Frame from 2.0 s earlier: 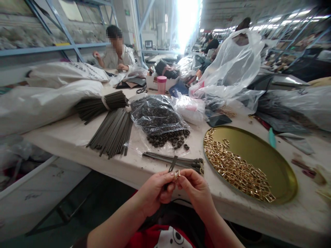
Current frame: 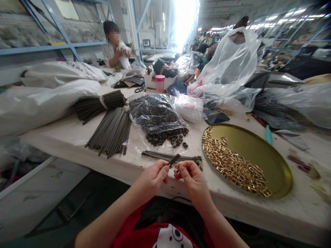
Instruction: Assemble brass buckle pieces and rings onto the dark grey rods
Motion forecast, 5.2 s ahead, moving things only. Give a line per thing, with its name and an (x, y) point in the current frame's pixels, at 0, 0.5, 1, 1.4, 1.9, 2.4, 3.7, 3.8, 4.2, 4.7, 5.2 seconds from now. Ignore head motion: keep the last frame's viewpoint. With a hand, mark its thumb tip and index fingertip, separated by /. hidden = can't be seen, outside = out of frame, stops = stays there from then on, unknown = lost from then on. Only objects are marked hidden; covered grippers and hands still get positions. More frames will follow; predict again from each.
dark grey flat rod: (171, 163) (170, 169) (171, 173) (171, 179) (167, 177) (167, 175) (173, 188) (174, 186) (172, 176) (171, 173) (169, 167)
brass buckle: (176, 169) (174, 169) (175, 173) (174, 181) (169, 178) (171, 176) (177, 186) (178, 185) (176, 178) (175, 176) (177, 169)
left hand: (169, 167)/(171, 173) (171, 170)/(173, 178) (174, 175)/(175, 178) (176, 181)/(174, 186) (170, 177)/(164, 185) (170, 177)/(168, 182) (173, 186)/(177, 198) (175, 188)/(177, 195) (174, 182)/(176, 168) (172, 175)/(175, 176) (173, 168)/(173, 170)
right hand: (180, 167)/(179, 170) (177, 166)/(176, 165) (178, 170)/(176, 170) (177, 178)/(176, 180) (184, 179)/(172, 176) (175, 178)/(176, 179) (181, 186)/(178, 188) (182, 183)/(179, 187) (181, 177)/(180, 171) (175, 168)/(174, 165) (181, 150)/(179, 152)

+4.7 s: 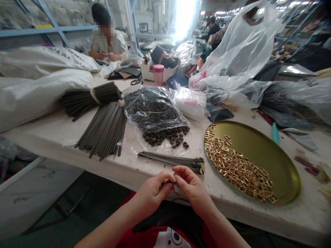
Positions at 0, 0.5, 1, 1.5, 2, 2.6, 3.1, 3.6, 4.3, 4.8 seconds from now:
dark grey flat rod: (170, 181) (168, 174) (170, 172) (168, 179) (168, 183) (169, 183) (171, 200) (170, 191) (169, 183) (169, 190)
brass buckle: (174, 185) (176, 176) (174, 172) (174, 179) (173, 183) (173, 184) hidden hidden (174, 181) (176, 187)
small dark ring: (185, 145) (185, 145) (190, 146) (178, 179) (180, 184) (178, 185) (175, 201) (176, 188) (171, 181) (172, 190)
left hand: (171, 185)/(174, 186) (172, 175)/(172, 177) (173, 174)/(171, 174) (176, 182)/(172, 184) (171, 187)/(169, 188) (169, 187)/(169, 190) (170, 204)/(170, 206) (174, 193)/(177, 193) (178, 187)/(173, 173) (169, 195)/(175, 178)
right hand: (175, 176)/(174, 171) (181, 154)/(179, 155) (191, 149)/(188, 146) (180, 180)/(179, 180) (180, 182)/(184, 183) (180, 187)/(180, 189) (179, 199)/(175, 203) (177, 192)/(176, 190) (175, 182)/(174, 182) (177, 190)/(168, 188)

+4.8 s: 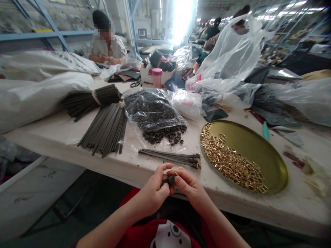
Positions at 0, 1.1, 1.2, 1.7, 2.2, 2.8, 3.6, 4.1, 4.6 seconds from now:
dark grey flat rod: (169, 180) (172, 186) (171, 185) (168, 182) (169, 189) (172, 198) (170, 191) (168, 188) (173, 192)
brass buckle: (175, 177) (177, 184) (177, 184) (172, 184) (175, 189) (178, 198) (179, 187) (178, 185) (183, 192)
small dark ring: (171, 180) (174, 186) (173, 186) (169, 183) hidden hidden (172, 191) (170, 188) (175, 193)
left hand: (168, 185)/(174, 169) (173, 190)/(177, 192) (170, 188)/(176, 191) (166, 183)/(170, 190) (167, 194)/(170, 202) (169, 199)/(169, 210) (168, 193)/(174, 193) (168, 190)/(172, 183) (173, 198)/(178, 186)
right hand: (176, 178)/(168, 178) (179, 184)/(179, 181) (176, 183)/(171, 179) (175, 184)/(169, 180) (174, 187)/(177, 186) (177, 204)/(170, 199) (175, 190)/(175, 189) (175, 187)/(172, 185) (179, 192)/(175, 187)

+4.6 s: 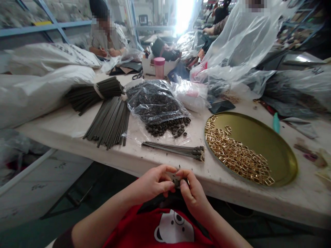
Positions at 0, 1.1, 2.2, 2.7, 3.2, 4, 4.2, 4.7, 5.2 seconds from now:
dark grey flat rod: (175, 182) (173, 151) (167, 150) stops
brass buckle: (185, 182) hidden (201, 161) stops
dark grey flat rod: hidden (153, 137) (180, 156) (155, 206) (156, 194) (160, 160) (138, 156) (178, 182) (171, 181)
left hand: (175, 187)/(180, 176) (156, 139)/(154, 137) (161, 168)/(160, 168) (183, 187)/(179, 185) (177, 176)/(175, 178) (124, 159)/(121, 159) (104, 126)/(102, 126) (181, 190)/(180, 191) (179, 177)/(178, 176)
right hand: (182, 182)/(177, 178) (187, 156)/(190, 145) (208, 151)/(200, 148) (182, 169)/(180, 166) (181, 161)/(178, 159) (202, 168)/(200, 165) (180, 187)/(177, 187) (190, 175)/(194, 187) (182, 168)/(183, 177)

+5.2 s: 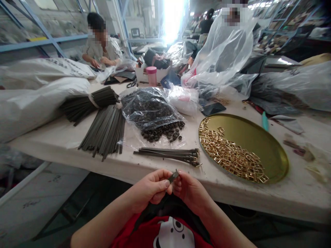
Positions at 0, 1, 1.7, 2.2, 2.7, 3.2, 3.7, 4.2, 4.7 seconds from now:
dark grey flat rod: (167, 186) (159, 171) (162, 155) (171, 160) (181, 171) (168, 158) (168, 152) (168, 155) (164, 164)
small dark ring: hidden hidden (178, 139) (177, 153) (177, 174) hidden hidden hidden hidden
brass buckle: hidden hidden hidden hidden hidden (213, 130) (208, 127) (177, 158) (173, 170)
left hand: (174, 181)/(173, 181) (160, 177)/(165, 171) (161, 156)/(161, 161) (170, 162)/(170, 167) (174, 171)/(173, 163) (168, 162)/(165, 172) (168, 155)/(169, 161) (173, 159)/(173, 161) (168, 168)/(170, 172)
right hand: (177, 172)/(179, 181) (171, 183)/(174, 191) (179, 140)/(179, 139) (176, 155)/(179, 155) (173, 177)/(170, 178) (214, 130)/(212, 130) (208, 129)/(206, 131) (180, 162)/(175, 163) (177, 169)/(179, 176)

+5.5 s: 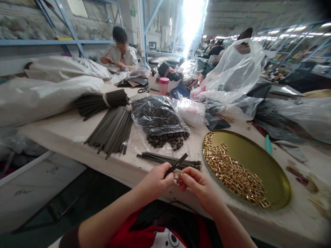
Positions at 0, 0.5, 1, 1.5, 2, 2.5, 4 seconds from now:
dark grey flat rod: (172, 169) (175, 177) (175, 180) (172, 168) (171, 169) (172, 178) (172, 170)
brass buckle: (178, 176) (178, 185) (178, 190) (176, 179) (178, 177) (176, 183) (177, 174)
left hand: (172, 175)/(172, 179) (175, 184)/(176, 188) (175, 189)/(172, 194) (174, 176)/(173, 180) (173, 176)/(173, 181) (175, 186)/(175, 186) (173, 175)/(173, 178)
right hand: (182, 174)/(181, 182) (178, 187)/(185, 192) (178, 190)/(181, 193) (175, 179)/(178, 186) (175, 176)/(177, 180) (177, 183)/(175, 185) (176, 176)/(176, 178)

